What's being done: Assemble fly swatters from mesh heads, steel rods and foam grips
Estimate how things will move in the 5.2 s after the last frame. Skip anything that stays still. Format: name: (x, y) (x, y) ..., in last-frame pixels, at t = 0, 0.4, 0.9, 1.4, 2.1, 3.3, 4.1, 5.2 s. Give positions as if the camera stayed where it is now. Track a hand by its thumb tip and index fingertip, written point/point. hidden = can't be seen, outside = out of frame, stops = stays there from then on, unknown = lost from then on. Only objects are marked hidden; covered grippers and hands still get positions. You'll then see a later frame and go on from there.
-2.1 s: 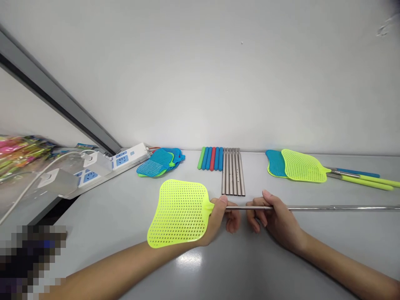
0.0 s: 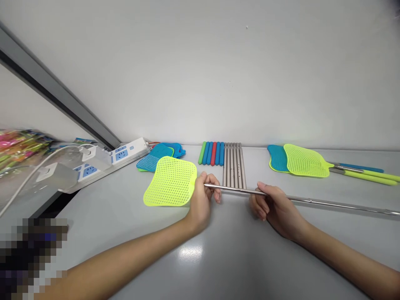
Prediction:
neon yellow fly swatter with extended steel rod: (173, 182) (169, 207) (173, 209) (173, 210) (172, 199) (186, 185) (183, 189) (192, 189)
left hand: (206, 173)/(218, 193) (229, 189)/(240, 219) (238, 197)/(238, 232) (238, 199)/(235, 232) (206, 184)/(239, 193) (215, 178)/(233, 181) (218, 182)/(230, 189) (230, 185)/(238, 203)
right hand: (258, 183)/(270, 212) (262, 184)/(270, 221) (257, 195)/(254, 240) (254, 197)/(250, 237) (251, 190)/(252, 227) (261, 178)/(259, 204) (279, 176)/(287, 200) (264, 182)/(268, 215)

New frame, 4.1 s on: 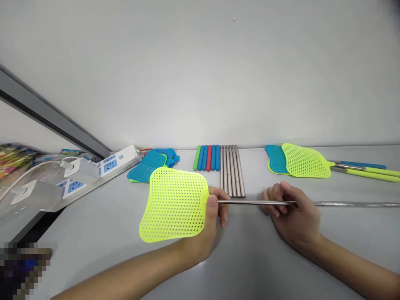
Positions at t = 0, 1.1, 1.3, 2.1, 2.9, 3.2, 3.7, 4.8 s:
neon yellow fly swatter with extended steel rod: (176, 203) (186, 202) (186, 202) (189, 207) (194, 205) (190, 201) (176, 199) (169, 199)
left hand: (213, 194)/(228, 200) (227, 197)/(237, 215) (228, 199)/(237, 219) (237, 204)/(242, 227) (240, 202)/(242, 226) (231, 196)/(235, 216) (213, 183)/(214, 204) (205, 184)/(215, 207)
right hand: (280, 182)/(290, 209) (264, 190)/(270, 227) (262, 193)/(266, 231) (262, 194)/(262, 236) (260, 193)/(261, 236) (252, 193)/(258, 230) (266, 180)/(285, 206) (282, 176)/(292, 202)

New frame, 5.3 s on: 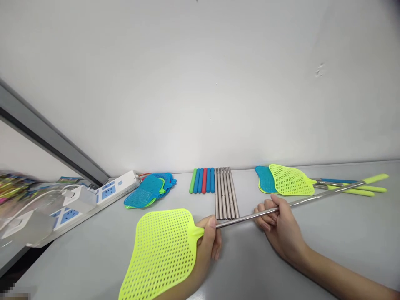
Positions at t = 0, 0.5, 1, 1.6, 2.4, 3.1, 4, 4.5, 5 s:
neon yellow fly swatter with extended steel rod: (162, 250) (165, 247) (164, 239) (164, 235) (135, 256) (132, 259) (131, 261) (129, 274) (130, 275)
left hand: (212, 217)/(217, 244) (219, 216)/(225, 243) (218, 215)/(224, 242) (218, 214)/(224, 242) (231, 225)/(236, 262) (229, 226)/(245, 269) (231, 232)/(246, 290) (236, 239)/outside (235, 234)/(260, 284)
right hand: (269, 194)/(279, 217) (270, 195)/(279, 220) (269, 198)/(280, 224) (267, 202)/(275, 231) (248, 219)/(261, 254) (258, 215)/(274, 254) (254, 230)/(269, 278) (255, 235)/(259, 290) (252, 227)/(259, 280)

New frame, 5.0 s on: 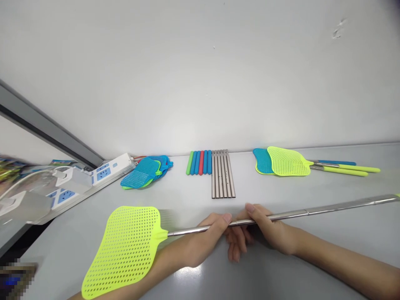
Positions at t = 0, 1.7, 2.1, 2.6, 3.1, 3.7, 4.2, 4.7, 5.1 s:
neon yellow fly swatter with extended steel rod: (126, 247) (137, 242) (140, 247) (141, 230) (142, 223) (145, 221) (144, 227) (142, 236) (143, 233)
left hand: (229, 211)/(250, 252) (233, 214)/(250, 264) (232, 214)/(249, 258) (223, 213)/(234, 244) (229, 209)/(240, 239) (219, 201)/(229, 226) (224, 215)/(229, 253) (234, 228)/(234, 260) (234, 219)/(227, 253)
right hand: (246, 204)/(250, 249) (250, 210)/(253, 254) (247, 205)/(243, 255) (244, 209)/(243, 257) (237, 212)/(253, 245) (238, 204)/(251, 236) (240, 218)/(259, 267) (237, 226)/(261, 280) (236, 223)/(247, 279)

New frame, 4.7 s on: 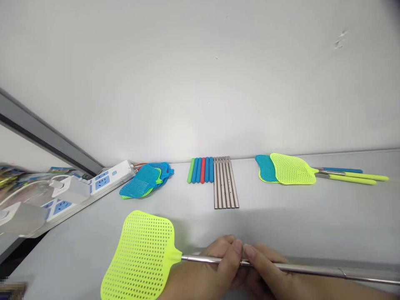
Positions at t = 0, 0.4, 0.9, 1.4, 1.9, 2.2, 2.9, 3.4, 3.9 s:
neon yellow fly swatter with extended steel rod: (141, 254) (142, 250) (143, 253) (150, 259) (153, 270) (155, 272) (149, 250) (163, 225) (166, 220)
left hand: (239, 244)/(241, 280) (240, 234)/(232, 273) (213, 215)/(228, 257) (235, 240)/(236, 289) (242, 260)/outside (238, 258)/outside (206, 217)/(234, 262) (190, 209)/(214, 215) (197, 207)/(218, 223)
right hand: (244, 242)/outside (242, 238)/outside (247, 220)/(272, 269) (253, 240)/outside (250, 252)/(259, 298) (247, 246)/(256, 289) (245, 222)/(256, 273) (244, 219)/(253, 267) (246, 216)/(253, 261)

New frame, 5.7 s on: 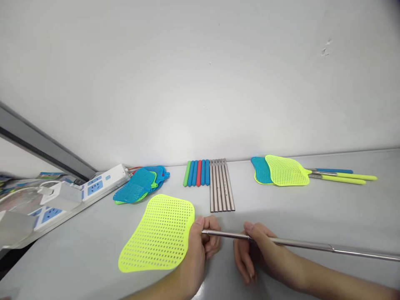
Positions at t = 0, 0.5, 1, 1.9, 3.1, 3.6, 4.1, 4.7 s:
neon yellow fly swatter with extended steel rod: (160, 233) (155, 246) (157, 243) (170, 212) (173, 229) (180, 235) (183, 234) (185, 218)
left hand: (205, 213)/(212, 243) (213, 222)/(215, 259) (211, 216)/(218, 253) (197, 205)/(203, 228) (208, 222)/(218, 251) unknown
right hand: (247, 216)/(253, 276) (245, 220)/(262, 298) (244, 215)/(247, 277) (243, 213)/(258, 257) (252, 218)/(260, 289) (254, 222)/(259, 293) (247, 224)/(251, 289) (245, 210)/(258, 245)

